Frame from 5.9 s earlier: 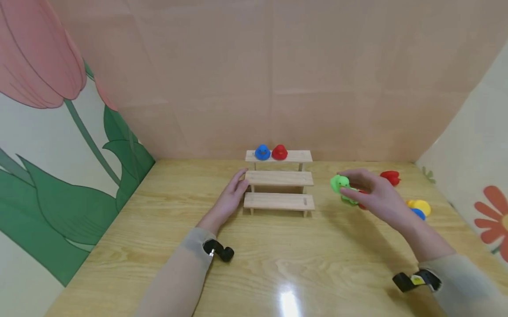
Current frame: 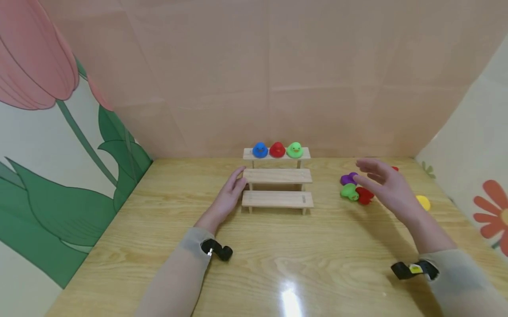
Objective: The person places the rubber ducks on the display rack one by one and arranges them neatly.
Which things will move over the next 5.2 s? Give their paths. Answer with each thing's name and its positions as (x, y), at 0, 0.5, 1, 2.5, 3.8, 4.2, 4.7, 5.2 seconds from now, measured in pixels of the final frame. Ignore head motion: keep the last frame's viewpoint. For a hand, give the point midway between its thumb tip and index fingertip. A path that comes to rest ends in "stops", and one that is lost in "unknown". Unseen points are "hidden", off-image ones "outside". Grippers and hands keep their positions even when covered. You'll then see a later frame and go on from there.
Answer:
green rubber duck: (349, 192) (349, 192) (349, 192) (350, 192) (359, 180) (357, 178) (353, 177) (348, 175)
right hand: (366, 170) (363, 180) (361, 187) (360, 190) (368, 176) (367, 175) (365, 175) (359, 175)

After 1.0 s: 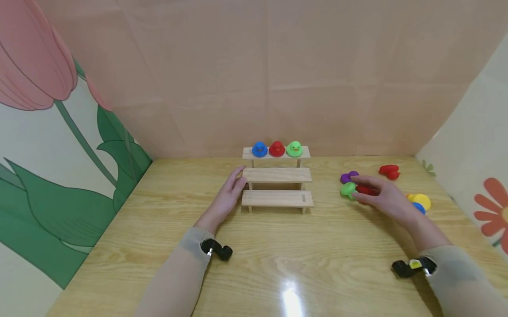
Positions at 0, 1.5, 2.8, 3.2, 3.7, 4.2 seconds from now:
green rubber duck: (348, 190) (350, 191) (359, 179) (357, 177) (353, 176) (347, 174)
right hand: (361, 186) (360, 188) (368, 175) (367, 174) (365, 174) (359, 174)

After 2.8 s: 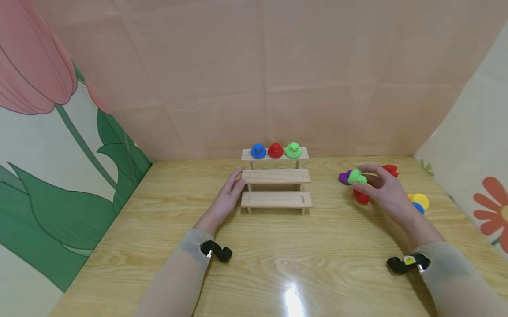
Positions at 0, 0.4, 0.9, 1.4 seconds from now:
green rubber duck: (357, 179) (355, 177) (352, 176) (346, 174)

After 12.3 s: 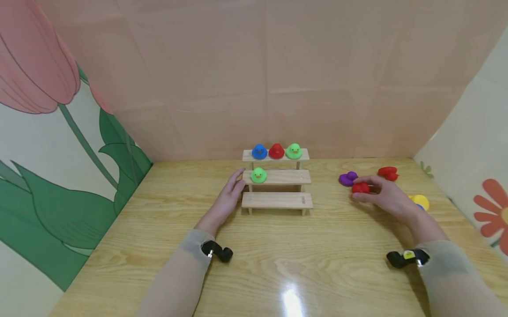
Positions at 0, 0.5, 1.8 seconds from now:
red rubber duck: (360, 188) (361, 187) (345, 178)
right hand: (363, 189) (364, 186) (351, 178)

